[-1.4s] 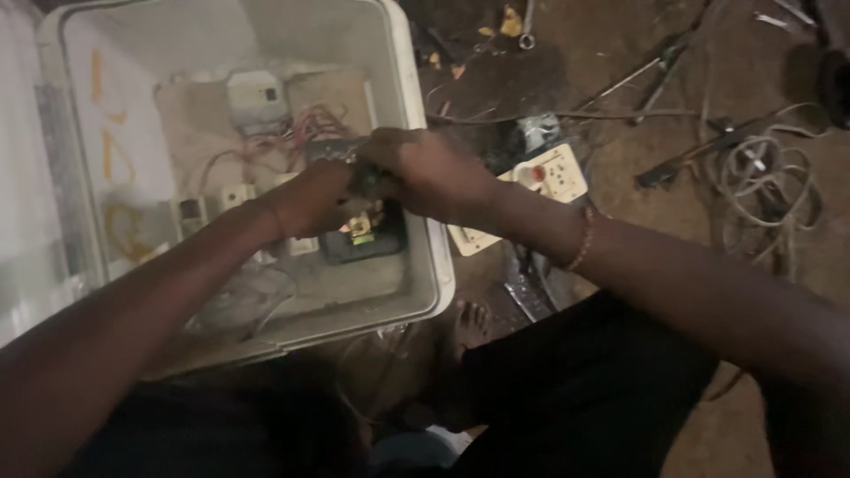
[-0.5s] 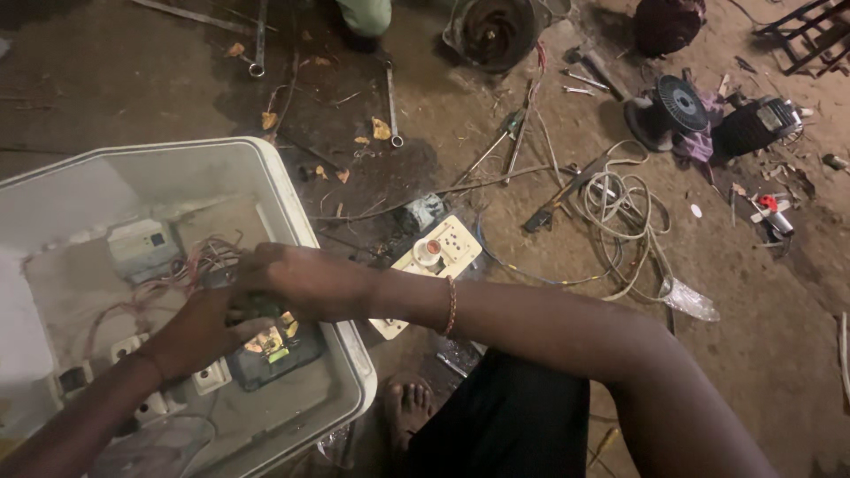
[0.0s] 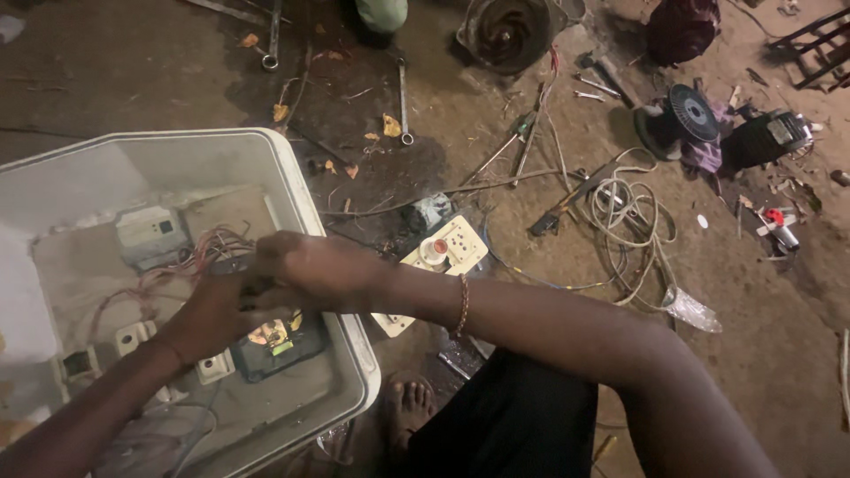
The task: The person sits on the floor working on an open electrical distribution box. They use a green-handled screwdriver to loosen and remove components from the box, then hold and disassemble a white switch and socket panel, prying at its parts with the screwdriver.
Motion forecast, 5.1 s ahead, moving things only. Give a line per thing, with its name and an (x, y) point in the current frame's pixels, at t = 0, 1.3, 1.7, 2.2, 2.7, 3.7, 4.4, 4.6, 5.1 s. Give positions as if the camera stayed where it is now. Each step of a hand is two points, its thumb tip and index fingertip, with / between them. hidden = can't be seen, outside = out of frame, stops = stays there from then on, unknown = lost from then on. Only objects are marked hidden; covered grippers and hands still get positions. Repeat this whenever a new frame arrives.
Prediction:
green-handled screwdriver: (260, 289) (198, 272) (194, 272) (198, 268) (200, 269) (197, 300) (180, 289) (184, 289) (160, 298)
left hand: (289, 312)/(287, 285) (225, 290)/(223, 269) (226, 287)/(222, 265) (222, 286)/(216, 270) (220, 286)/(219, 268) (234, 314)/(216, 291) (227, 307)/(220, 265) (225, 309)/(219, 266) (220, 308)/(199, 284)
right hand: (265, 308)/(258, 276) (206, 275)/(192, 261) (207, 274)/(198, 259) (207, 270)/(202, 258) (210, 270)/(204, 257) (204, 297)/(189, 298) (195, 298)/(177, 280) (198, 297)/(175, 286) (165, 309)/(151, 301)

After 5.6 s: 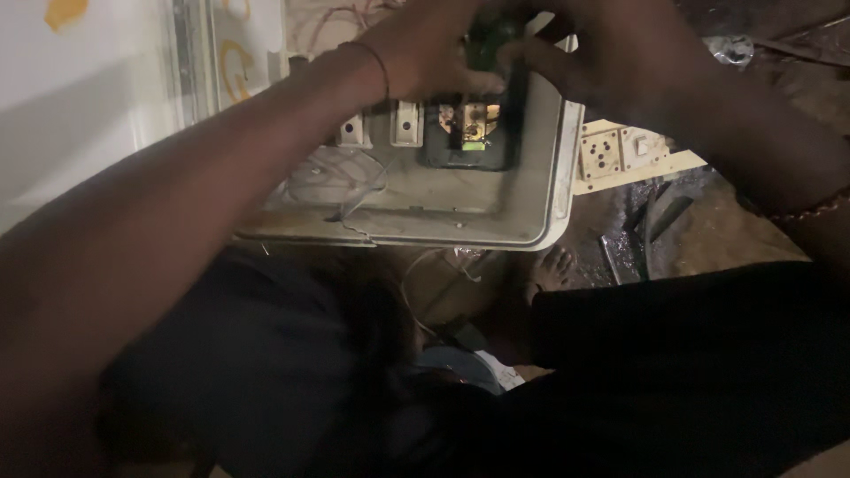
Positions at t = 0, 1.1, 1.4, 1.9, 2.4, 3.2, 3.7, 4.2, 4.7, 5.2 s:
green-handled screwdriver: (489, 42) (486, 35) (495, 35) (507, 64) hidden hidden hidden hidden hidden hidden
left hand: (509, 92)/(521, 3) (487, 80)/(484, 39) (492, 82)/(473, 48) (472, 118)/(511, 68) (442, 109)/(474, 80) (455, 100)/(468, 66) (436, 90)/(465, 48) (438, 87)/(453, 61) (461, 96)/(474, 80) (463, 107)/(466, 94)
right hand: (505, 57)/(498, 18) (491, 42)/(493, 17) (497, 41)/(502, 12) (494, 95)/(483, 68) (460, 89)/(457, 34) (458, 85)/(461, 26) (459, 107)/(426, 83) (444, 49)/outside (441, 78)/(438, 29) (474, 78)/(450, 54)

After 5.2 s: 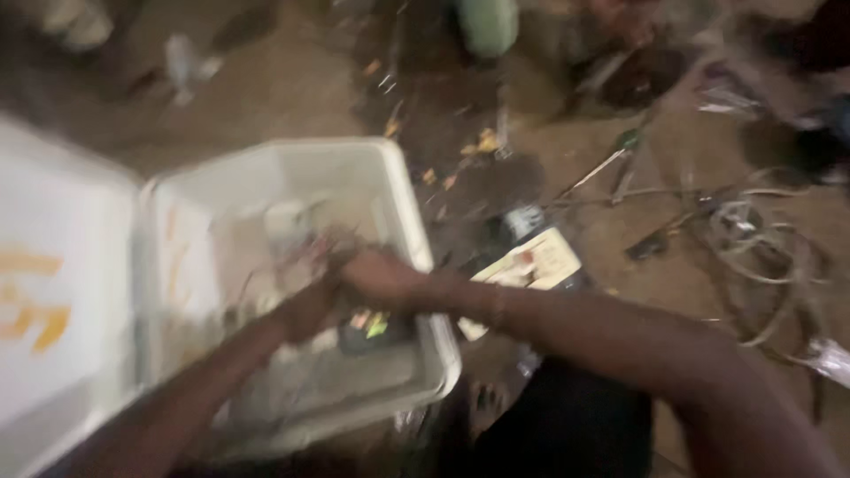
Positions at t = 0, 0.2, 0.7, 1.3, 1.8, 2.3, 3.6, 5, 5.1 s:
green-handled screwdriver: hidden (341, 290) hidden hidden hidden (342, 280) (316, 282) (320, 283) (323, 284)
left hand: (356, 313)/(360, 304) (349, 311)/(347, 301) (341, 298)/(361, 277) (365, 300)/(365, 244) (366, 300)/(368, 260) (356, 305)/(366, 293) (348, 301)/(345, 283) (345, 291)/(346, 284) (352, 297)/(355, 283)
right hand: (348, 298)/(330, 290) (363, 307)/(334, 302) (330, 280)/(313, 262) (344, 296)/(327, 274) (354, 292)/(336, 273) (349, 300)/(332, 276) (327, 280)/(323, 265) (333, 281)/(329, 264) (339, 283)/(339, 266)

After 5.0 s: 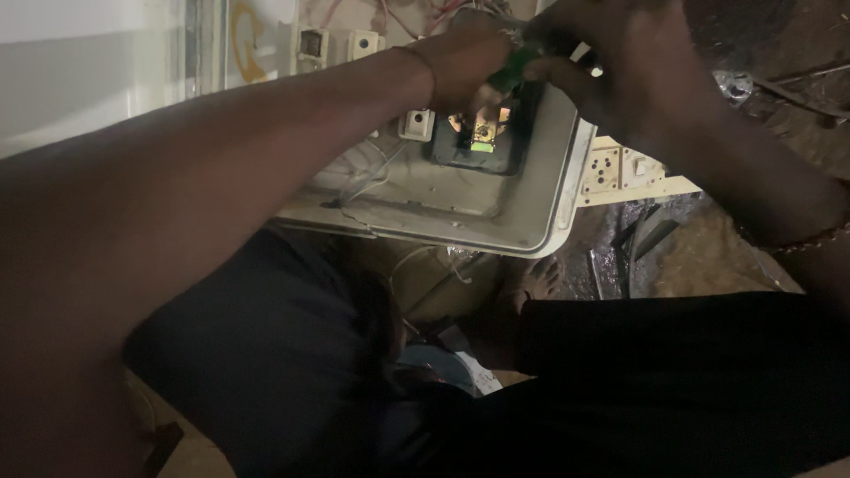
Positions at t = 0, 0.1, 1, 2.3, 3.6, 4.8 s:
green-handled screwdriver: (513, 72) (511, 75) (484, 85) (497, 77) (570, 42) (510, 74)
left hand: (488, 93)/(492, 84) (493, 105)/(503, 87) (486, 100)/(499, 87) (498, 75)/(498, 78) (449, 99)/(459, 86) (449, 112)/(451, 110)
right hand: (535, 79)/(542, 46) (540, 86)/(548, 56) (524, 86)/(510, 72) (516, 98)/(496, 42) (595, 19)/outside (535, 87)/(528, 55)

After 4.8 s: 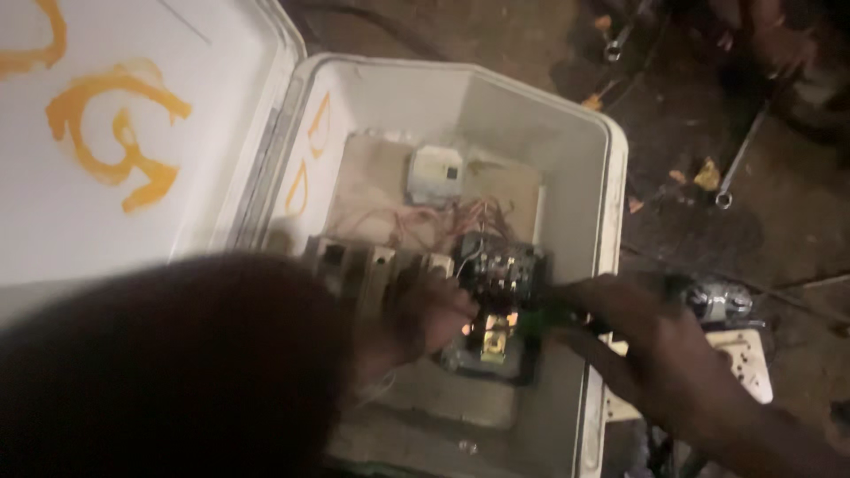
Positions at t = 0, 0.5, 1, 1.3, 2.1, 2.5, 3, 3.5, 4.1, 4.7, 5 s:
green-handled screwdriver: (537, 321) (550, 308) (567, 312) (565, 309) (567, 312) (568, 313) (560, 318) (543, 322) (536, 329) (540, 326) (532, 321)
left hand: (458, 323)/(460, 320) (472, 336)/(471, 330) (467, 334)/(466, 331) (470, 328)/(469, 323) (467, 334)/(467, 324) (466, 341)/(464, 330) (469, 334)/(469, 326) (475, 327)/(476, 326) (472, 328)/(471, 331) (471, 334)/(472, 331) (477, 334)/(477, 328)
right hand: (569, 339)/(556, 302) (577, 324)/(573, 293) (601, 328)/(594, 291) (599, 313)/(592, 283) (596, 320)/(596, 286) (602, 323)/(599, 290) (587, 333)/(581, 309) (579, 335)/(566, 308) (564, 347)/(547, 308) (585, 361)/(543, 318) (579, 354)/(540, 306)

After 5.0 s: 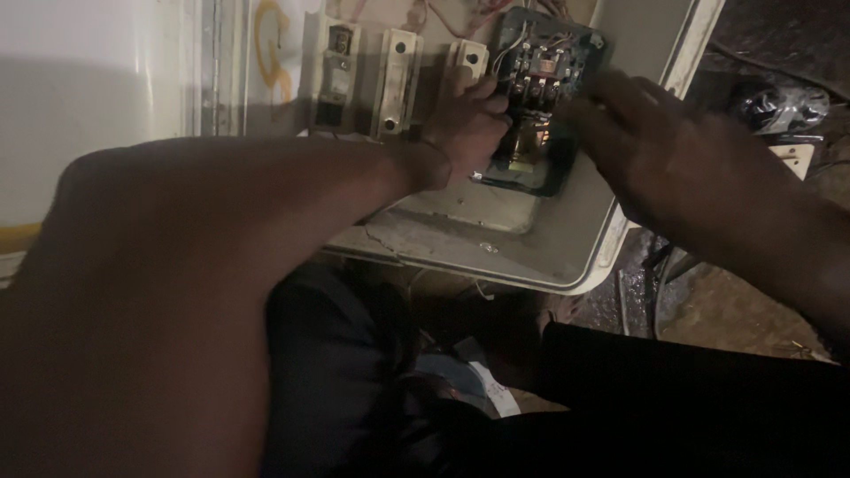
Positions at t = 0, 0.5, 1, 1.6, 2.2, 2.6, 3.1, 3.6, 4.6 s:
green-handled screwdriver: (563, 119) (564, 138) (568, 129) (583, 122) (582, 124) (601, 105) (607, 110) (584, 117) (799, 14)
left hand: (493, 140)/(494, 134) (490, 133)/(495, 130) (485, 139)/(488, 134) (495, 132)/(496, 130) (493, 135)/(499, 131) (502, 135)/(510, 129) (496, 139)/(502, 134) (512, 136)/(517, 129) (499, 122)/(519, 70)
right hand: (607, 157)/(577, 100) (576, 165)/(600, 112) (592, 154)/(620, 119) (587, 148)/(642, 110) (591, 153)/(608, 90) (596, 135)/(646, 95) (601, 115)/(650, 105) (626, 125)/(640, 100) outside

